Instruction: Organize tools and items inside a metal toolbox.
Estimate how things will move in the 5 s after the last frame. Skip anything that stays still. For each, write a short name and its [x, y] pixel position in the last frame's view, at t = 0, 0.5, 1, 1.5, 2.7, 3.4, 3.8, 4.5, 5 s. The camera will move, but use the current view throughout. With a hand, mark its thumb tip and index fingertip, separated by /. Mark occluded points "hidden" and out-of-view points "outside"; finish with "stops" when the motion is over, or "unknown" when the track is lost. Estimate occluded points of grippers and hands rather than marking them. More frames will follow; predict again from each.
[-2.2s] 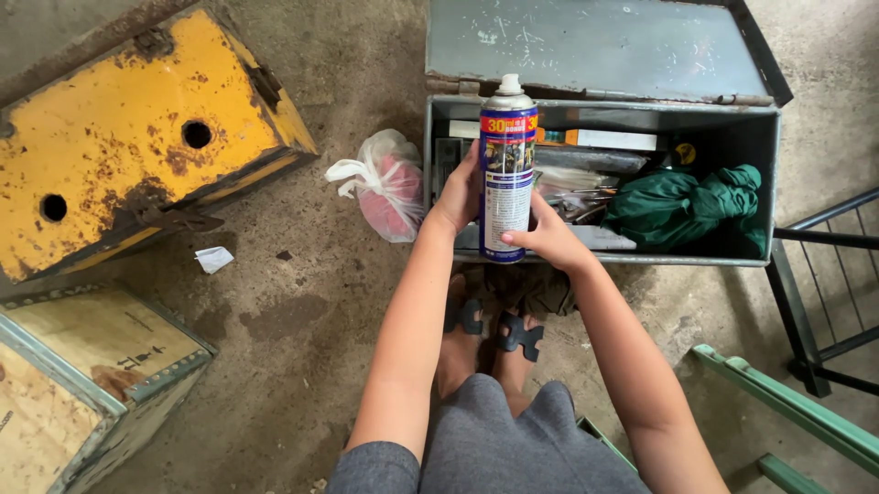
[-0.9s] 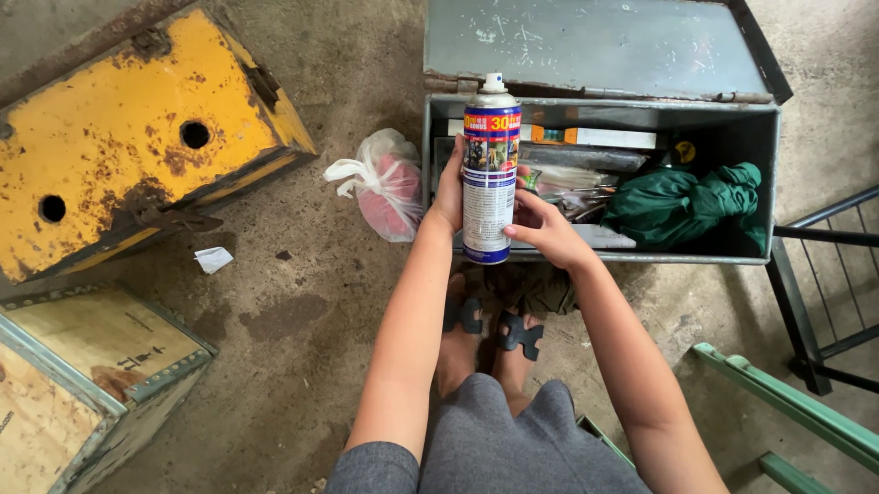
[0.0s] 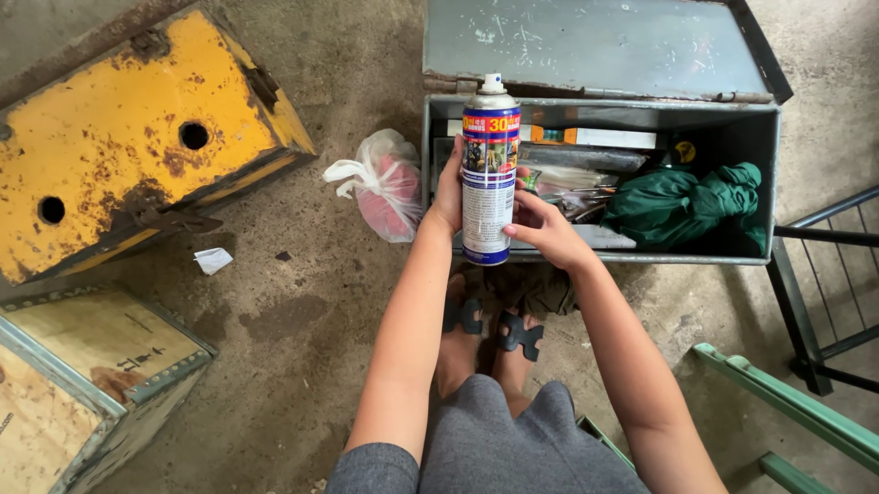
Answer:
blue WD-40 spray can: [489, 176] [494, 179] [492, 179] [491, 179] [509, 178] [506, 178] [482, 171] stops
left hand: [452, 135]/[513, 147] [463, 137]/[512, 150] [467, 137]/[514, 153] [469, 140]/[509, 156] [480, 148]/[511, 146] [483, 154]/[517, 155] [453, 138]/[493, 150] [434, 138]/[490, 149] [445, 136]/[499, 150]
right hand: [505, 229]/[498, 194] [505, 230]/[504, 190] [505, 234]/[506, 191] [506, 233]/[507, 190] [507, 230]/[505, 186] [506, 228]/[504, 186] [507, 224]/[506, 179] [497, 231]/[506, 166] [502, 232]/[506, 169]

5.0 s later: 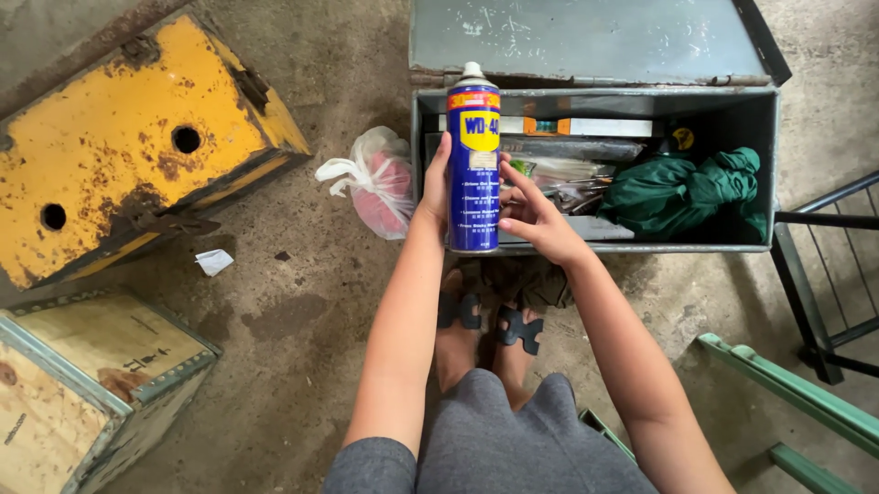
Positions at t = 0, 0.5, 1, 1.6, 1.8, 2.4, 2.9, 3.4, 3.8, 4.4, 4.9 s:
blue WD-40 spray can: [474, 163] [474, 167] [475, 167] [476, 168] [477, 168] [475, 169] [477, 168] [478, 169] [475, 171] [414, 141] [317, 60]
left hand: [440, 131]/[496, 144] [442, 136]/[493, 140] [445, 136]/[495, 141] [444, 138]/[498, 146] [444, 138]/[498, 147] [437, 136]/[497, 150] [444, 136]/[499, 145] [448, 136]/[495, 144] [450, 151]/[482, 148] [383, 158]/[403, 115] [349, 67]/[278, 54]
right hand: [500, 227]/[503, 163] [497, 231]/[501, 163] [499, 233]/[501, 164] [501, 233]/[503, 165] [501, 232]/[503, 164] [503, 232]/[501, 168] [503, 231]/[505, 162] [505, 231]/[505, 164] [504, 233]/[502, 168] [507, 215]/[491, 194] [502, 214]/[486, 202]

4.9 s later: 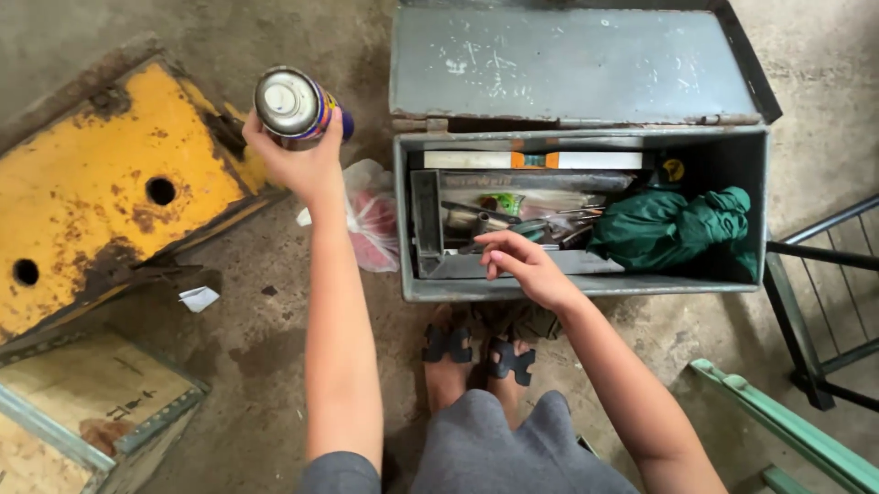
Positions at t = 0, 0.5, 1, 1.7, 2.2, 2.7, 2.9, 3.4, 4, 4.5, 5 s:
blue WD-40 spray can: [302, 111] [328, 126] [333, 140] stops
dark green knotted cloth: [669, 228] [669, 228] [669, 228] [669, 228] [670, 222] [657, 223] [651, 221] [548, 241] [350, 265] [298, 257] [296, 251]
left hand: [336, 112]/[263, 103] [358, 132]/[301, 120] [383, 144]/[317, 121] [487, 221]/[475, 185] [488, 223]/[474, 194] [488, 226]/[475, 194] [512, 238]/[491, 192] [560, 275]/[542, 220] [364, 279]/[324, 259] [295, 263]/[271, 256] [325, 235]/[253, 222]
right hand: [493, 254]/[477, 241] [493, 253]/[476, 239] [498, 245]/[484, 232] [609, 215]/[633, 191] [680, 220]/[728, 174] [667, 227]/[688, 197] [669, 222]/[686, 188] [556, 283]/[546, 244] [456, 332]/[434, 297] [450, 306]/[430, 275] [489, 256]/[477, 224]

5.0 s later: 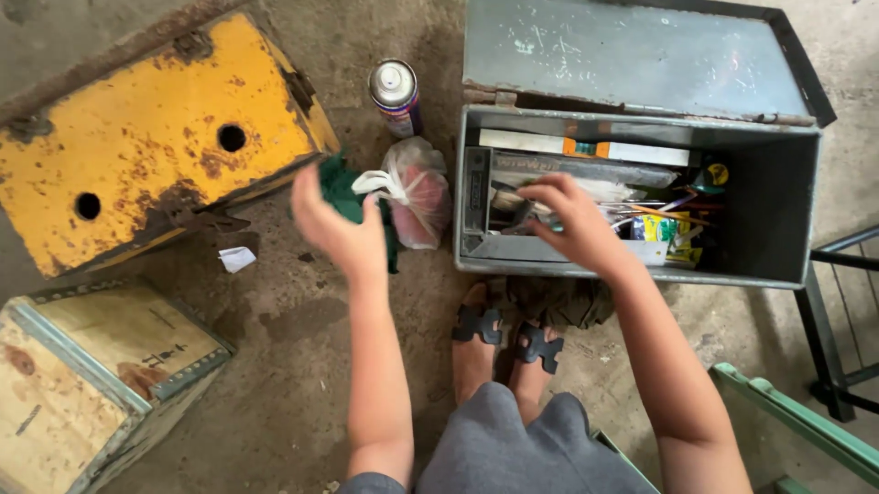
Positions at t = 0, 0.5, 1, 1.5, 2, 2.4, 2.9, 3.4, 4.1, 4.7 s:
metal try square with dark handle: [536, 248] [536, 248] [543, 242] [538, 238] [539, 244] [550, 245] [586, 242] [602, 233] [409, 111] [354, 193]
left hand: [371, 192]/[310, 168] [523, 171]/[519, 137] [488, 165]/[484, 146] [471, 171]/[480, 148] [470, 174]/[478, 149] [468, 176]/[473, 147] [477, 169]/[471, 143] [449, 176]/[469, 150] [290, 227]/[308, 198] [267, 300]/[273, 277]
right hand: [527, 224]/[520, 192] [550, 237]/[548, 223] [554, 231]/[556, 232] [551, 244]/[551, 230] [553, 242]/[552, 232] [553, 238]/[558, 230] [597, 235]/[600, 228] [623, 227]/[629, 219] [531, 234]/[520, 199] [506, 241]/[492, 213]

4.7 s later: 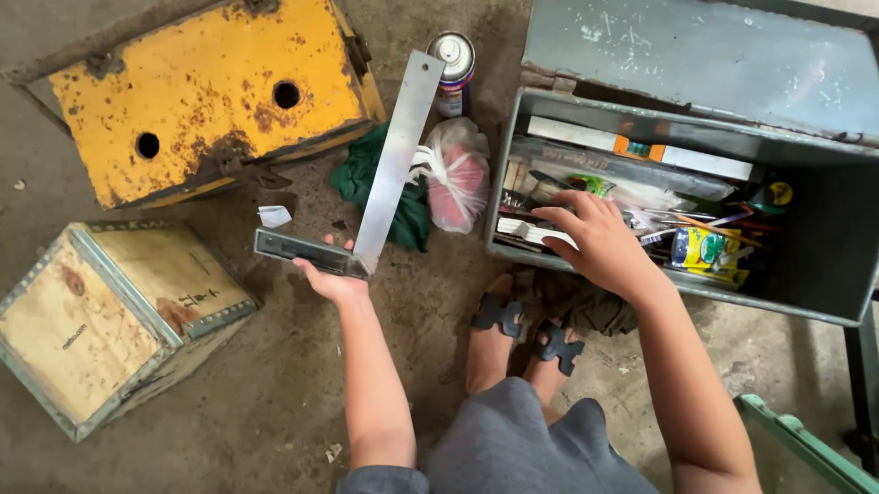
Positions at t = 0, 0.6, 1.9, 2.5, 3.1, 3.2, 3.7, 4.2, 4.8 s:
metal try square with dark handle: [393, 172] [405, 258] [420, 262] stops
silver and orange spirit level: [639, 150] [639, 150] [639, 150] [639, 150] [661, 157] [667, 151] [742, 133] [732, 148] [706, 135]
left hand: [293, 265]/[301, 243] [291, 269]/[315, 261] [411, 192]/[402, 190] [583, 163]/[588, 140] [575, 165]/[587, 133] [583, 170]/[588, 132] [654, 143]/[655, 102] [626, 160]/[610, 128] [635, 134]/[626, 101]
right hand: [546, 243]/[537, 212] [511, 259]/[488, 234] [589, 198]/[587, 176] [692, 186]/[693, 160] [687, 188]/[696, 165] [701, 179]/[709, 159] [809, 179]/[801, 157] [852, 177]/outside outside

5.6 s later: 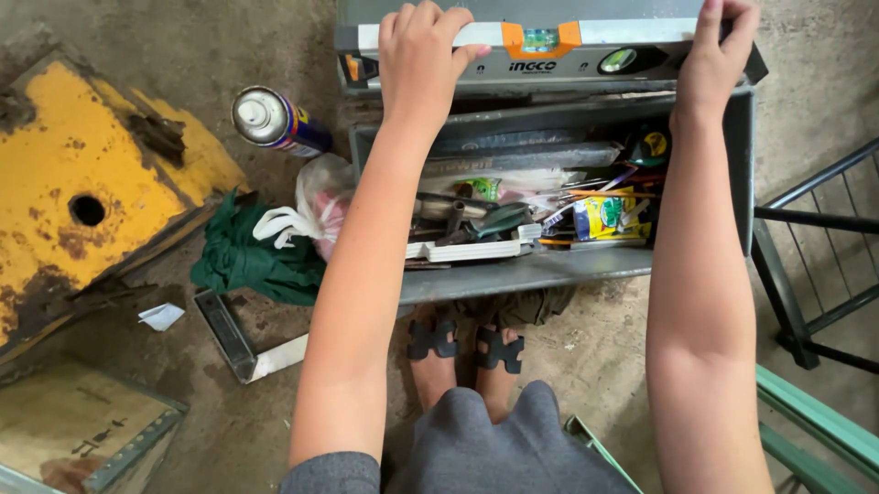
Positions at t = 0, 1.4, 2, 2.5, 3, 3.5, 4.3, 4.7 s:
left hand: [486, 48]/[467, 21] [403, 86]/[351, 31] [403, 91]/[337, 26] [369, 80]/[329, 40] [373, 82]/[333, 49] stops
right hand: [719, 2]/[714, 9] [680, 13]/[702, 11] [654, 43]/[710, 8] [680, 17]/outside [674, 13]/outside [666, 37]/outside [682, 46]/outside [676, 52]/outside

